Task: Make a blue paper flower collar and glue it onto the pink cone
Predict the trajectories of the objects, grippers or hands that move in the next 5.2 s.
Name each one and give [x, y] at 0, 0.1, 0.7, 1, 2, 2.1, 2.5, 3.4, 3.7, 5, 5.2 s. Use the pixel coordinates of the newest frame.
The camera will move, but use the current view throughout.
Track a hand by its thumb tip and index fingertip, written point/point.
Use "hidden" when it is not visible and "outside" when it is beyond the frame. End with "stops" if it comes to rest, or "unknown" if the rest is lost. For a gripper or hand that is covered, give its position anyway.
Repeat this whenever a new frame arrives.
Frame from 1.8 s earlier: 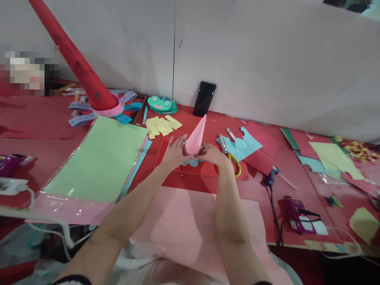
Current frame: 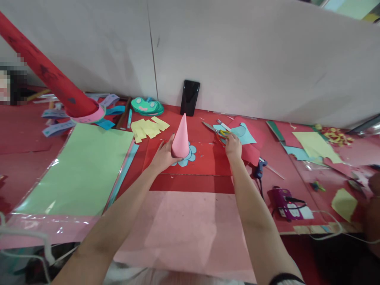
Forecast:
pink paper cone: [181, 140] [181, 141] [181, 139] [177, 135] [188, 145] [187, 146] [187, 146] [188, 147] [189, 147] [191, 145] [191, 143]
blue paper flower collar: [186, 156] [186, 156] [186, 156] [186, 156] [189, 164] stops
yellow-handled scissors: hidden [220, 133] [221, 134] [221, 134] [221, 134] [221, 134] [221, 134] [219, 133] [218, 133] [218, 125] [218, 125]
light blue paper offcut: [242, 134] [242, 134] [242, 134] [242, 134] [242, 134] [242, 134] [242, 134] [246, 128] [241, 126] [240, 116] [240, 116]
red paper offcut: [252, 150] [252, 150] [252, 150] [252, 150] [252, 150] [252, 150] [252, 150] [250, 141] [248, 140] [246, 133] [246, 133]
small light blue paper disc: [237, 132] [237, 132] [237, 132] [237, 132] [237, 132] [237, 132] [237, 132] [237, 129] [235, 128] [228, 117] [228, 117]
left hand: [182, 158]/[176, 135] [183, 156]/[176, 133] [182, 150]/[175, 130] [182, 152]/[175, 134] [188, 165]/[184, 139] [188, 164]/[185, 142] [188, 164]/[184, 145] [187, 163]/[185, 143] [188, 163]/[185, 143] [186, 162]/[184, 138] [184, 159]/[183, 139]

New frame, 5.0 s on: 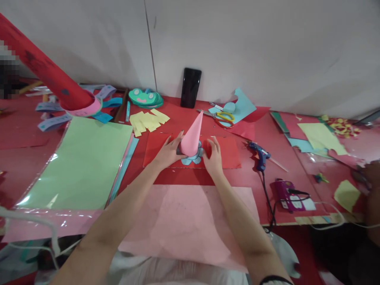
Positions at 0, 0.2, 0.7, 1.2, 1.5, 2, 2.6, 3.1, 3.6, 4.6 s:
pink paper cone: [192, 138] [192, 136] [190, 135] [191, 135] [191, 135] [192, 135] [192, 136] [195, 142] [193, 143] [200, 151]
left hand: [187, 155]/[185, 130] [185, 152]/[184, 132] [187, 155]/[182, 139] [183, 143]/[179, 133] [165, 131]/[170, 131] [187, 146]/[183, 132] [189, 155]/[187, 135] [174, 136]/[174, 133] [179, 145]/[178, 141] [185, 146]/[184, 147]
right hand: [205, 149]/[206, 139] [201, 151]/[199, 144] [201, 151]/[199, 145] [202, 150]/[200, 144] [204, 150]/[200, 143] [201, 152]/[200, 144] [206, 147]/[206, 142] [202, 151]/[202, 140] [190, 156]/[199, 136] [191, 157]/[200, 141]

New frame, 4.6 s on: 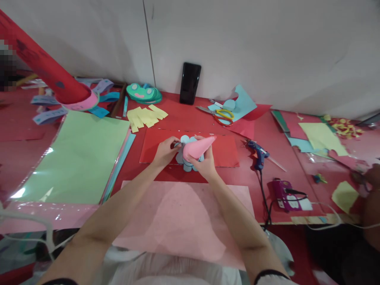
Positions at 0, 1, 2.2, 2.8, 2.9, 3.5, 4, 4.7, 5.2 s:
pink paper cone: [197, 148] [191, 135] [191, 127] [191, 128] [189, 128] [189, 131] stops
blue paper flower collar: [188, 154] [188, 150] [188, 145] [188, 145] [187, 145] [188, 148] [187, 148] [188, 146] [190, 145]
left hand: [182, 143]/[181, 144] [176, 139]/[175, 140] [187, 151]/[183, 136] [188, 150]/[183, 136] [187, 151]/[183, 135] [186, 150]/[183, 135] [184, 152]/[183, 137] [179, 147]/[179, 130] [191, 149]/[182, 127]
right hand: [187, 154]/[197, 138] [209, 144]/[209, 137] [195, 157]/[198, 136] [201, 149]/[197, 146] [198, 150]/[194, 149] [205, 152]/[198, 146] [205, 153]/[194, 146] [199, 148]/[197, 146] [192, 154]/[188, 153]

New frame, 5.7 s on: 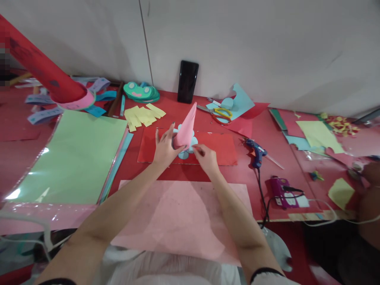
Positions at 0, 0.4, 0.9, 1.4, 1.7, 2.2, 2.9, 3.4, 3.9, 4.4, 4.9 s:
pink paper cone: [186, 131] [180, 125] [181, 126] [190, 131] [190, 131] [191, 132] [193, 129] [193, 128] [193, 119] [195, 122] [192, 117]
blue paper flower collar: [186, 146] [187, 143] [188, 145] [186, 148] [185, 148] [187, 148] [189, 144] [190, 143] [190, 131] [191, 134] [190, 130]
dark blue glue gun: [256, 150] [256, 150] [256, 150] [256, 150] [256, 150] [256, 150] [256, 150] [256, 150] [256, 150] [257, 148] [262, 139]
left hand: [186, 145]/[175, 123] [183, 142]/[172, 122] [185, 145]/[174, 124] [179, 138]/[177, 127] [173, 137]/[169, 124] [177, 136]/[172, 124] [186, 147]/[185, 128] [190, 145]/[187, 129] [193, 131]/[190, 120] [191, 134]/[191, 122] [191, 131]/[188, 120]
right hand: [194, 149]/[191, 147] [196, 145]/[194, 147] [191, 148]/[193, 154] [193, 147]/[195, 151] [194, 145]/[196, 149] [197, 144]/[198, 146] [209, 138]/[200, 140] [206, 139]/[193, 144] [243, 142]/[241, 138] [254, 152]/[259, 156] [263, 146]/[262, 149]

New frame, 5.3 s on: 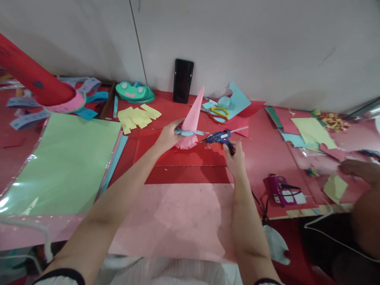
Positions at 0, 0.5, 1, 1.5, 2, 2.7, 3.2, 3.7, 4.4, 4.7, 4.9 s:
pink paper cone: [191, 120] [192, 121] [194, 122] [194, 125] [196, 124] [188, 108] [186, 105] stops
blue paper flower collar: [188, 133] [189, 135] [189, 136] [189, 142] [192, 143] [190, 125] [189, 123] stops
dark blue glue gun: [221, 139] [211, 142] [209, 143] [211, 143] [212, 143] [217, 139] [218, 138] [219, 137] [221, 137] stops
left hand: [189, 133]/[188, 122] [190, 136]/[189, 125] [190, 137]/[189, 125] [180, 142]/[180, 112] [193, 145]/[198, 125] [188, 126]/[186, 121] [188, 124]/[185, 121] [187, 123]/[183, 124] [185, 122]/[181, 122] stops
right hand: [225, 145]/[226, 144] [217, 146]/[218, 147] [214, 146]/[216, 147] [214, 145]/[216, 147] [214, 146]/[216, 147] [221, 144]/[221, 144] [221, 143]/[221, 144] [222, 142]/[223, 144] [224, 142]/[225, 143] stops

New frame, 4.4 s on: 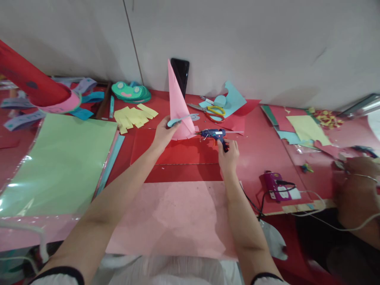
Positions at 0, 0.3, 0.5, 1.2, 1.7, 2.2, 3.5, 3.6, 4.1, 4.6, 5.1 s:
pink paper cone: [178, 104] [179, 104] [180, 105] [184, 110] [187, 116] [187, 118] [185, 121] [186, 119] stops
blue paper flower collar: [182, 120] [182, 120] [183, 121] [184, 128] [184, 132] [183, 137] [179, 135] [179, 134] [179, 131] stops
dark blue glue gun: [216, 135] [217, 135] [218, 134] [215, 136] [215, 136] [211, 138] [211, 138] [210, 138] [211, 138] [212, 138] [209, 138]
left hand: [181, 121]/[177, 121] [181, 121]/[178, 120] [182, 122]/[179, 120] [182, 127]/[182, 123] [182, 132]/[183, 123] [182, 143]/[183, 111] [194, 146]/[192, 142] [194, 146]/[191, 141] [187, 139]/[189, 142] [186, 136]/[186, 139] [182, 137]/[182, 139]
right hand: [220, 141]/[221, 142] [221, 140]/[222, 141] [221, 140]/[223, 142] [219, 141]/[220, 141] [219, 140]/[220, 141] [215, 141]/[217, 142] [216, 142]/[218, 137] [216, 142]/[218, 137] [215, 142]/[218, 137] [208, 145]/[219, 133] [210, 147]/[214, 136]

